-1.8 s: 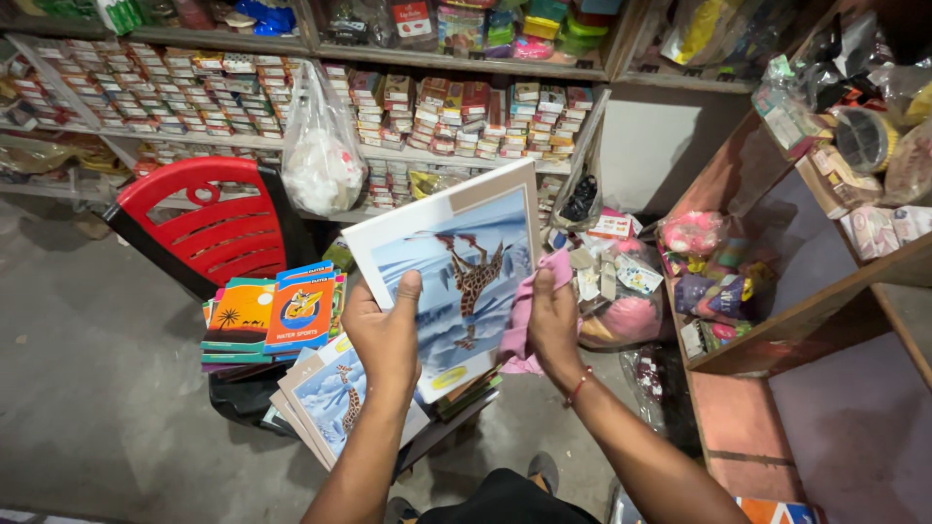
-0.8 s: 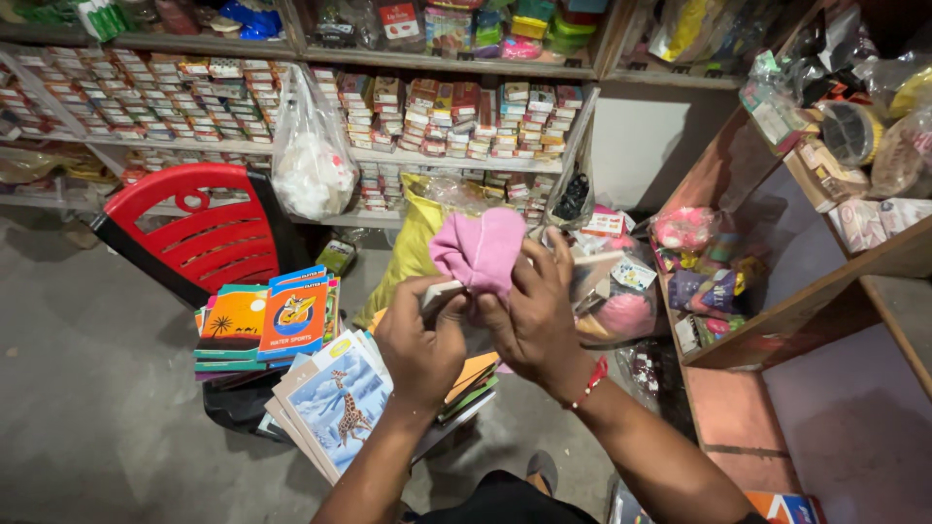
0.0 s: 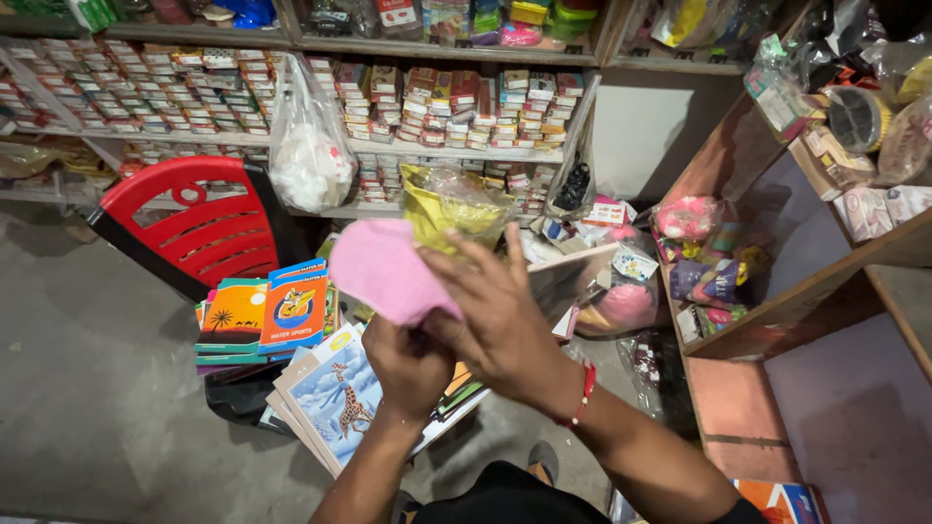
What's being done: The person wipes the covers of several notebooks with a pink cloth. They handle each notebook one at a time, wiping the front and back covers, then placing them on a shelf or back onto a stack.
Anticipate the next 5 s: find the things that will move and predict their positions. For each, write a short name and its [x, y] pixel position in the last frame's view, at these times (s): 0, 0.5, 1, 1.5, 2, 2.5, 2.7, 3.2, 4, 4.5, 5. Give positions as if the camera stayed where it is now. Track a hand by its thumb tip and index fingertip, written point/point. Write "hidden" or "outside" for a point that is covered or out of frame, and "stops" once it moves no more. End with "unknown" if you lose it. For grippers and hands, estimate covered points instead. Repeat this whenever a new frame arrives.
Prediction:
giraffe-cover notebook bundle: [536, 294] [485, 293] [512, 297] [490, 295] [507, 288] [475, 274] [459, 276] [486, 292] [493, 303] [517, 294] [509, 283]
pink cloth: [390, 271] [576, 225] [620, 210] [503, 255] [581, 195] [562, 267] [567, 251] [555, 235] [513, 249] [604, 205] [624, 263]
left hand: [446, 305]/[433, 297] [409, 296]/[382, 293] [448, 324]/[436, 305] [468, 323]/[488, 298] [465, 313]/[461, 285] [418, 299]/[406, 279] [415, 286]/[400, 269] [449, 300]/[438, 282] [441, 331]/[461, 282] [450, 313]/[454, 287] [426, 289]/[419, 275]
right hand: [432, 316]/[417, 273] [598, 215]/[572, 224] [627, 211]/[603, 226] [512, 268]/[513, 247] [613, 211]/[581, 226] [562, 261]/[540, 280] [557, 249]/[545, 251] [537, 261]/[556, 233] [523, 262]/[524, 246] [626, 217]/[596, 224] [639, 258]/[597, 247]

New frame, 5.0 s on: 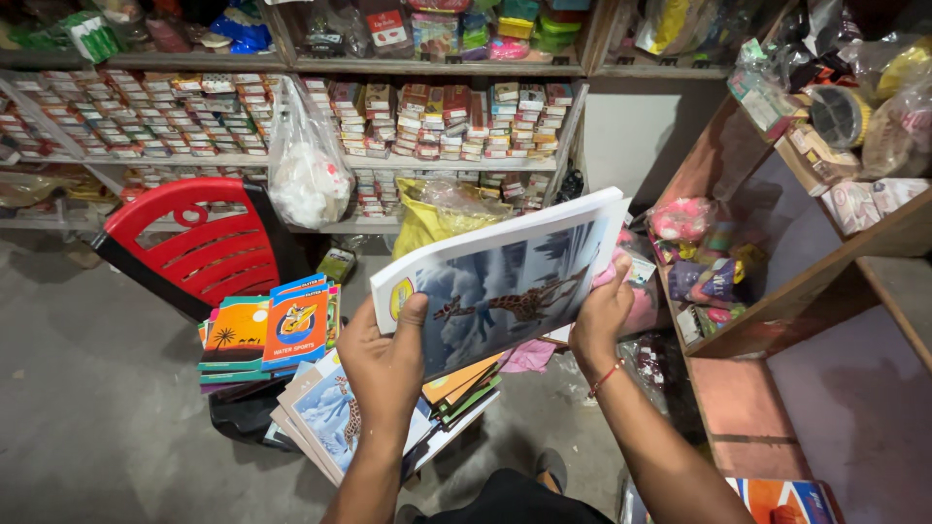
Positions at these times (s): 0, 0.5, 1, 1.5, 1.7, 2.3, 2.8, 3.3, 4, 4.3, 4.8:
giraffe-cover notebook bundle: [502, 288] [535, 282] [528, 327] [507, 325] [507, 313] [475, 267] [472, 315] [474, 321] [472, 314] [453, 285] [495, 387]
pink cloth: [615, 265] [672, 234] [617, 243] [526, 262] [540, 242] [481, 327] [517, 252] [518, 224] [534, 210] [519, 294] [548, 329]
left hand: [420, 297]/[414, 283] [450, 299]/[438, 293] [516, 346]/[500, 325] [482, 340]/[496, 311] [470, 335]/[494, 283] [439, 278]/[439, 267] [460, 288]/[464, 272] [469, 301]/[475, 287] [453, 301]/[459, 285] [402, 294]/[407, 284] [459, 423]/[486, 412]
right hand: [628, 259]/[587, 251] [681, 231]/[648, 238] [627, 253]/[616, 272] [535, 292]/[529, 276] [560, 272]/[547, 251] [482, 365]/[471, 346] [498, 295]/[500, 254] [517, 278]/[511, 231] [548, 238]/[542, 203] [514, 300]/[506, 283] [587, 320]/[531, 330]

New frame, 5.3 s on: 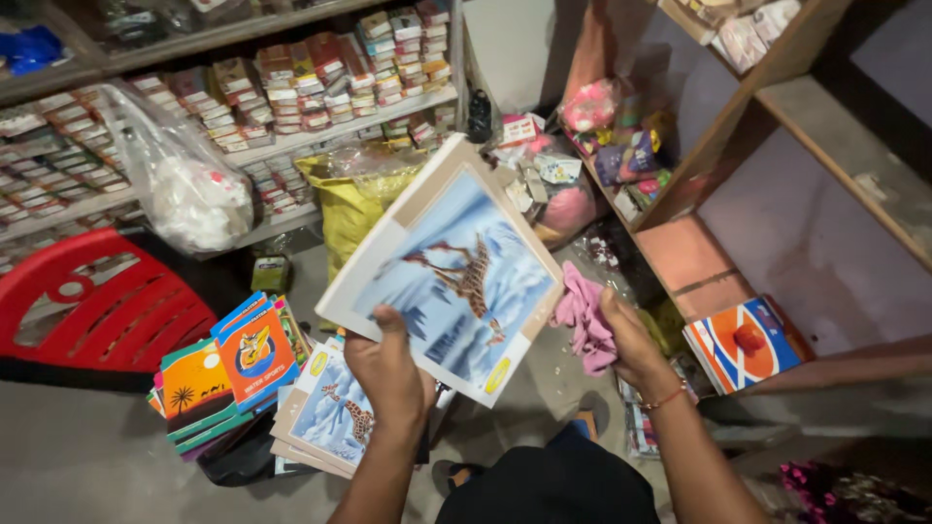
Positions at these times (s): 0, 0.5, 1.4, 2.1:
giraffe-cover notebook bundle: [444, 272] [573, 254] [725, 304] [715, 320]
pink cloth: [585, 317] [656, 342] [853, 248] [744, 364]
left hand: [387, 308]/[382, 288] [525, 264]/[528, 246] [664, 271]/[657, 274] [682, 300]/[674, 304]
right hand: [609, 292]/[575, 289] [646, 300]/[617, 299] [865, 261]/[837, 257] [729, 355]/[726, 350]

